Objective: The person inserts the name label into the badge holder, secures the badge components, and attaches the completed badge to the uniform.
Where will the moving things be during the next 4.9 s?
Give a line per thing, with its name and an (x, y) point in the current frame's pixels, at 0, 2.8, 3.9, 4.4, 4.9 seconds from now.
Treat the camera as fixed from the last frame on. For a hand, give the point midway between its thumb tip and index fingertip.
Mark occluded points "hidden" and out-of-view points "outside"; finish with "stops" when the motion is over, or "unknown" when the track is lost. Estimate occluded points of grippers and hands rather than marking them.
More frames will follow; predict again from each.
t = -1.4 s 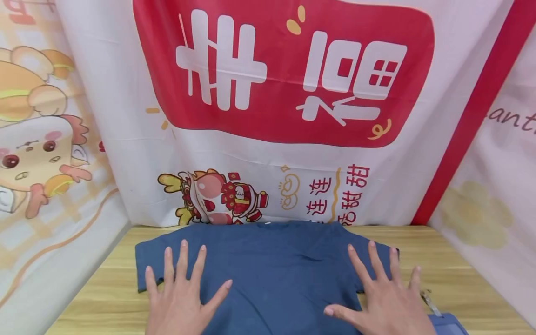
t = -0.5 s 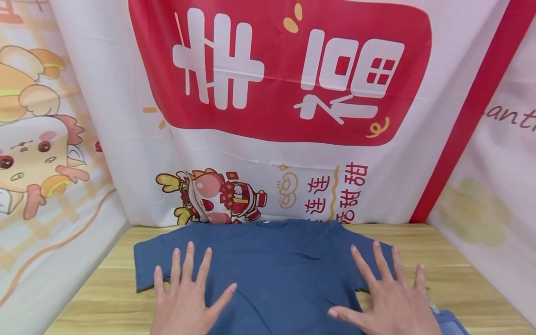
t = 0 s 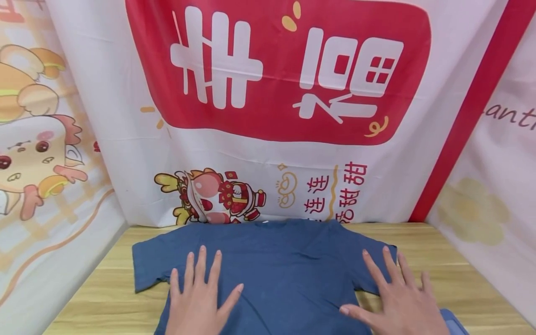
blue badge holder frame: (453, 323) hidden hidden (426, 303) (395, 301)
metal badge clip with pin: hidden hidden hidden (412, 265) (382, 263)
left hand: (229, 268) (383, 304) unknown

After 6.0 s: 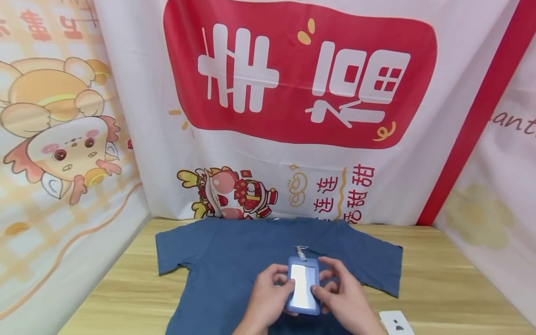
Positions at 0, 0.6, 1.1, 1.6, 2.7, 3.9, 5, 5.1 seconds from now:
blue badge holder frame: (303, 286) (283, 277) (285, 277) (288, 273) (285, 272) (285, 280) (285, 297) (287, 299)
metal badge clip with pin: (301, 252) (283, 246) (284, 248) (286, 247) (284, 244) (281, 249) (278, 253) (280, 254)
left hand: (291, 273) (270, 263) (273, 265) (275, 266) (271, 263) (271, 266) (271, 258) (275, 260)
right hand: (311, 271) (290, 268) (292, 267) (293, 266) (292, 266) (292, 272) (285, 280) (287, 277)

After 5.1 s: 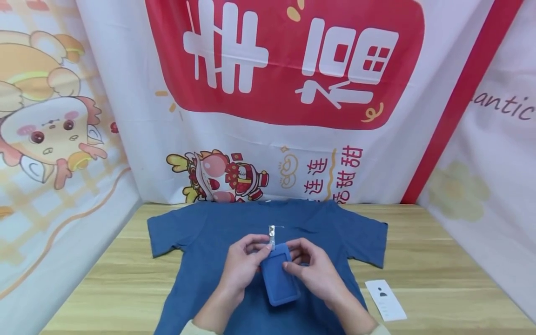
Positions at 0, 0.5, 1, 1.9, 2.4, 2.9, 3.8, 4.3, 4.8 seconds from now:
blue badge holder frame: (280, 274) (288, 282) (284, 283) (282, 291) (282, 291) stops
metal badge clip with pin: (272, 234) (278, 239) (270, 242) (274, 245) (273, 245) stops

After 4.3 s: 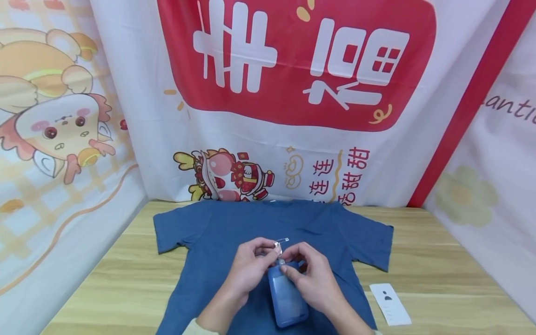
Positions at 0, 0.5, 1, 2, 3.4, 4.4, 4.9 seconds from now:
blue badge holder frame: (287, 295) (287, 295) (286, 296) (287, 295) (281, 282) (285, 277) (288, 274)
left hand: (275, 245) (276, 246) (276, 247) (276, 248) (266, 237) (266, 239) (268, 247)

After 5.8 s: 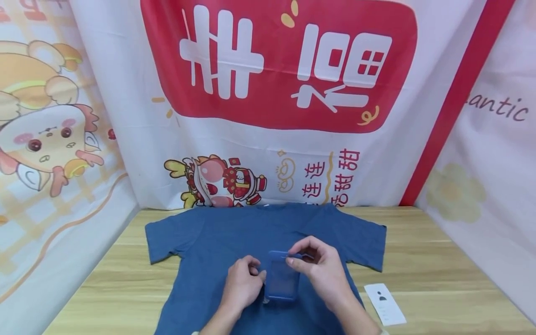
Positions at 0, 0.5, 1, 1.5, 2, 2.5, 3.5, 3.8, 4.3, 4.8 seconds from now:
blue badge holder frame: (282, 275) (285, 271) (289, 264) (280, 251) (281, 259) (275, 253) stops
left hand: (261, 268) (269, 259) (280, 264) (265, 250) (258, 244) (251, 241) stops
right hand: (285, 253) (289, 248) (296, 245) (294, 234) (288, 242) (292, 241) (292, 244) stops

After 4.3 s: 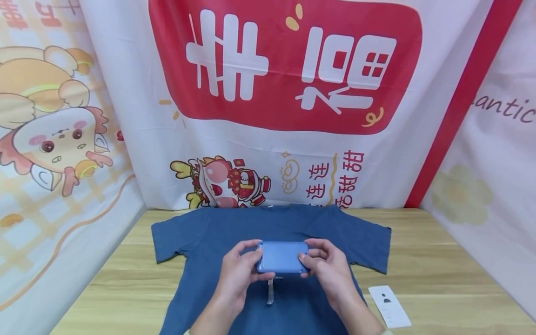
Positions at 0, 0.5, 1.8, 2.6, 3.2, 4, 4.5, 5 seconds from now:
blue badge holder frame: (281, 257) (277, 256) (265, 251) (267, 253) (269, 255) (270, 257) (272, 260) (273, 261)
blue badge back cover: (284, 257) (285, 256) (309, 250) (310, 267) (311, 278) stops
left hand: (257, 242) (255, 242) (243, 238) (245, 239) (248, 242) (250, 244) stops
right hand: (298, 246) (295, 247) (318, 240) (316, 255) (317, 268) (320, 269) (366, 277) (382, 296)

